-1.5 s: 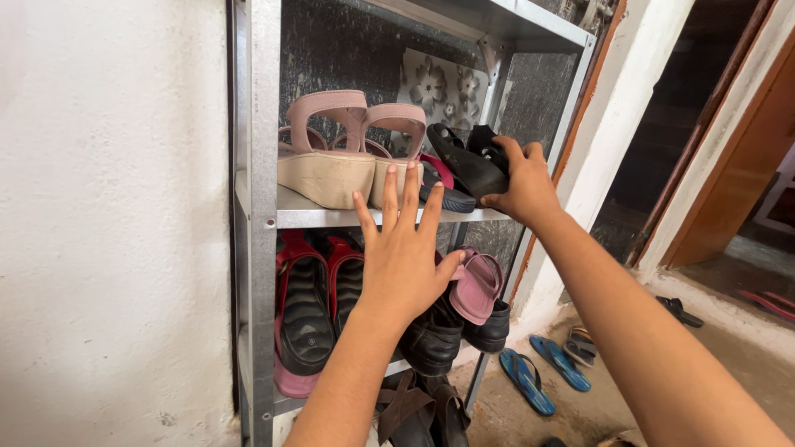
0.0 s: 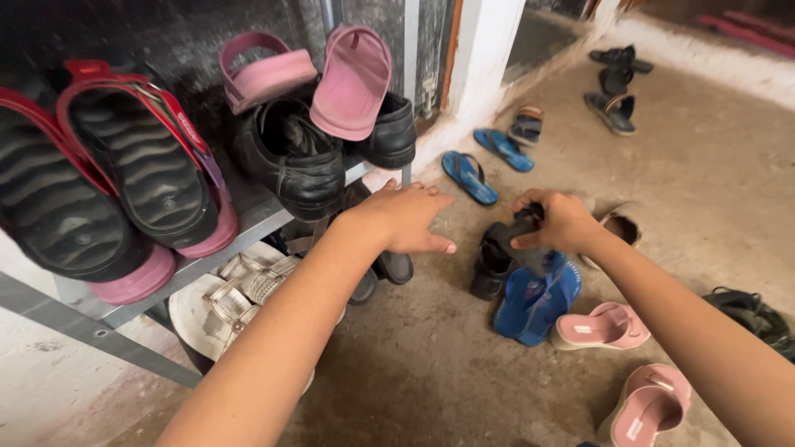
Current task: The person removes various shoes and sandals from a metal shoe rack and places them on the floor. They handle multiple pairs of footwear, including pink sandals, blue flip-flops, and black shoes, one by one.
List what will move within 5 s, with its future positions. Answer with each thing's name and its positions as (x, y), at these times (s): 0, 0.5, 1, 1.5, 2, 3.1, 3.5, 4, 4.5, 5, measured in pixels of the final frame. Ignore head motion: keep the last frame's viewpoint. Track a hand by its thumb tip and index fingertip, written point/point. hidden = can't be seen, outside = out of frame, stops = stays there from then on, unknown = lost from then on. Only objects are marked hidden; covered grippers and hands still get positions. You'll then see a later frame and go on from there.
black wedge sandal: (527, 231) (494, 232) (477, 226) stops
navy flip-flop with pink strap: outside outside outside outside outside outside (653, 55) (627, 229) (601, 292) (615, 341)
left hand: (447, 251)/(449, 195) (431, 238)/(431, 188) (438, 198)/(443, 141) (362, 104)/outside (187, 29)/outside (430, 145)/(428, 20) (475, 211)/(495, 130) (489, 261)/(516, 204) (477, 261)/(499, 204) (382, 166)/(375, 56)
right hand: (517, 244)/(519, 209) (515, 243)/(498, 226) (534, 244)/(514, 231) (535, 229)/(527, 179) (464, 51)/outside outside (670, 135)/(691, 106) (635, 249)/(637, 241) (585, 331)/(584, 321) (500, 180)/(502, 146)

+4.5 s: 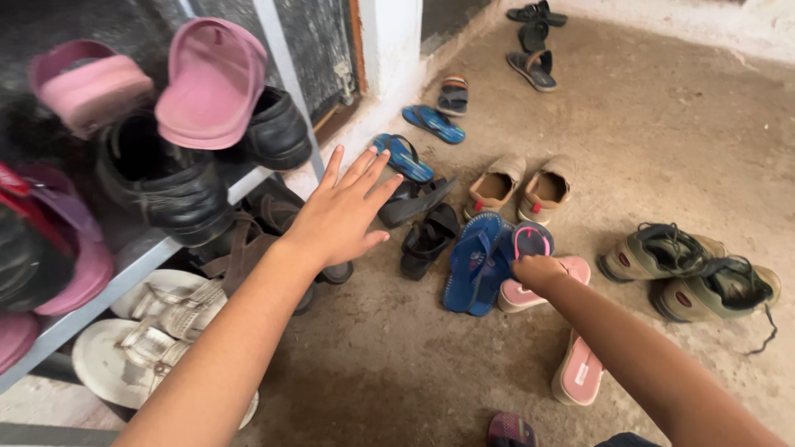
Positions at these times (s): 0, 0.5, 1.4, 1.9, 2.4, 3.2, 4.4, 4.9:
navy flip-flop with pink strap: (532, 243) (501, 324) stops
navy flip-flop with pink strap: outside outside outside outside (541, 206) (430, 345) stops
left hand: (384, 238)/(395, 176) (216, 157)/(158, 28) outside (234, 191)/(183, 65) (340, 240)/(350, 162) (61, 124)/outside unknown
right hand: (525, 283)/(523, 274) (399, 150)/(394, 115) outside outside (561, 193)/(565, 167) (426, 165)/(409, 123) unknown

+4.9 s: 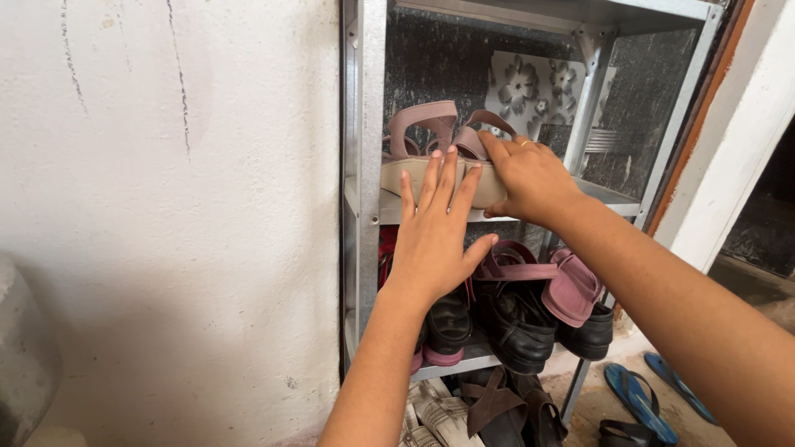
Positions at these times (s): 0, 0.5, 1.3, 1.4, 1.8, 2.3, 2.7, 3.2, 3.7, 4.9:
pink sandal with beige platform: (484, 164) (487, 162) (488, 163) (488, 163) (490, 166) (502, 178) (661, 243) outside outside outside
left hand: (495, 240)/(474, 164) (482, 247)/(453, 167) (487, 250)/(455, 169) (487, 250)/(456, 170) (488, 251)/(459, 172) (501, 258)/(477, 175) (580, 315)/(582, 229) (616, 425)/(630, 359) (580, 424)/(588, 371) (582, 406)/(596, 363)
right hand: (491, 216)/(485, 132) (490, 216)/(491, 133) (492, 218)/(492, 133) (491, 218)/(492, 133) (490, 219)/(492, 136) (502, 234)/(508, 147) (671, 319)/(721, 210) outside outside outside

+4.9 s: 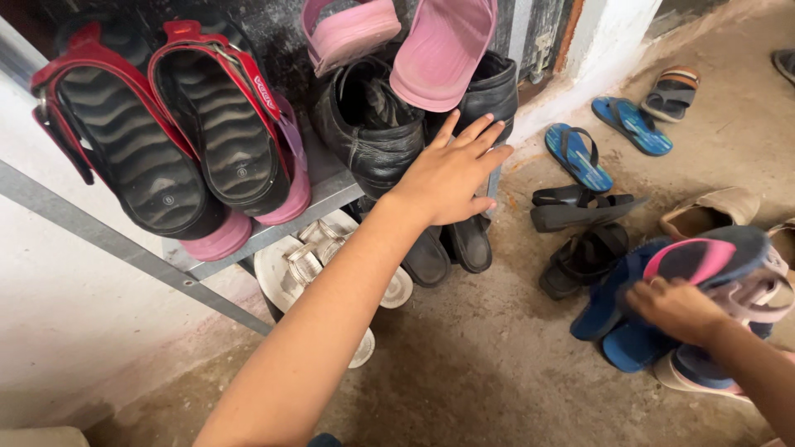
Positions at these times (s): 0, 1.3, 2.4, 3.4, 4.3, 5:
navy flip-flop with pink strap: (696, 264) hidden hidden (627, 318) stops
pink rubber strap sandal: (443, 52) (443, 52) (443, 52) (443, 52) (443, 52) (431, 27)
right hand: (652, 305)/(633, 290) outside outside (748, 266)/(774, 197) (631, 149)/(628, 106) (451, 123)/(425, 49)

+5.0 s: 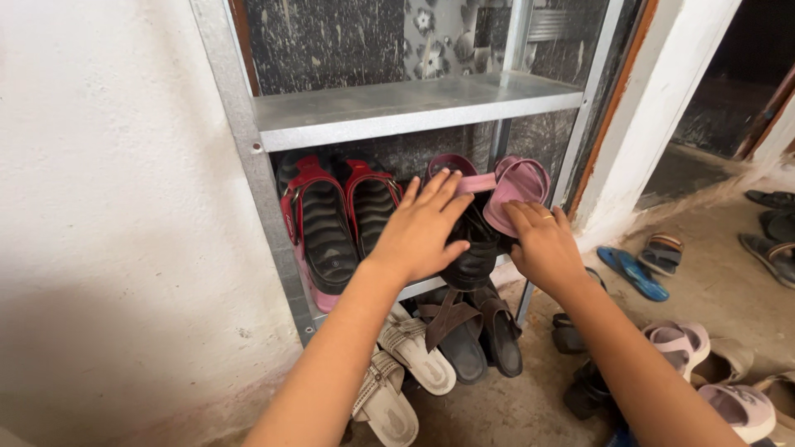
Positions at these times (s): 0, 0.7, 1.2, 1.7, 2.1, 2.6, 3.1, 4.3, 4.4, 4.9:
pink rubber strap sandal: (517, 195) (539, 178) (785, 272) (751, 394) stops
pink rubber strap sandal: (460, 175) (460, 175) (460, 175) (460, 175) (460, 175) (460, 175) (457, 189) outside outside outside
left hand: (465, 247)/(468, 193) (494, 256)/(501, 202) (584, 275)/(594, 223) (592, 285)/(601, 236) (504, 252)/(503, 203) (448, 254)/(445, 205) (447, 258)/(444, 210) (673, 353)/(701, 291) (669, 361)/(696, 304) (631, 359)/(660, 309)
right hand: (519, 246)/(508, 204) (569, 214)/(565, 188) outside (748, 375)/(750, 320) (586, 290)/(581, 236) (474, 226)/(472, 170) (487, 226)/(474, 208) outside outside outside

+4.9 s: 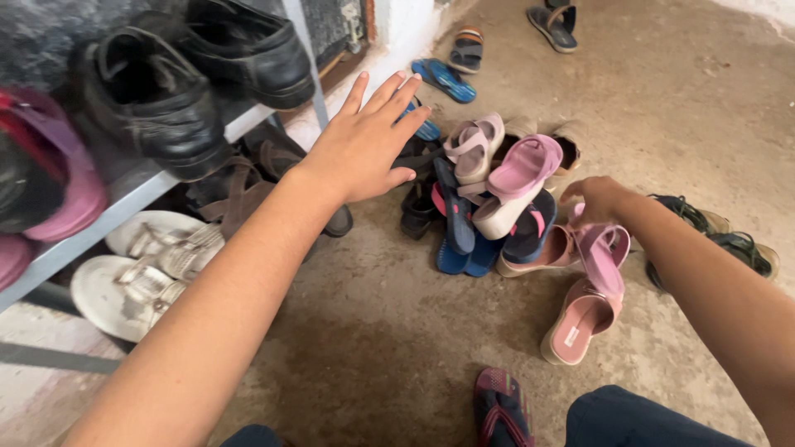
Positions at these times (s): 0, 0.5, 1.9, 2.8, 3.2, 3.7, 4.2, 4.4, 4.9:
black leather shoe: (246, 47) (246, 47) (219, 37) (474, 115) (385, 56) (286, 99) stops
black leather shoe: (152, 102) (152, 102) (152, 102) (152, 102) (152, 102) (152, 102) (133, 108) (140, 112) (333, 148)
left hand: (409, 177)/(424, 109) (312, 151)/(308, 59) (227, 162)/(206, 67) (332, 152)/(331, 71) (295, 150)/(286, 74) (260, 128)/(242, 43) (115, 132)/(63, 23) (125, 126)/(72, 17) (251, 109)/(227, 15)
right hand: (578, 232)/(565, 202) (477, 182)/(456, 153) (283, 99)/(259, 46) (480, 109)/(463, 69) (394, 83)/(393, 30) (330, 71)/(304, 13) (201, 176)/(120, 80) (209, 178)/(129, 94) (414, 207)/(334, 92)

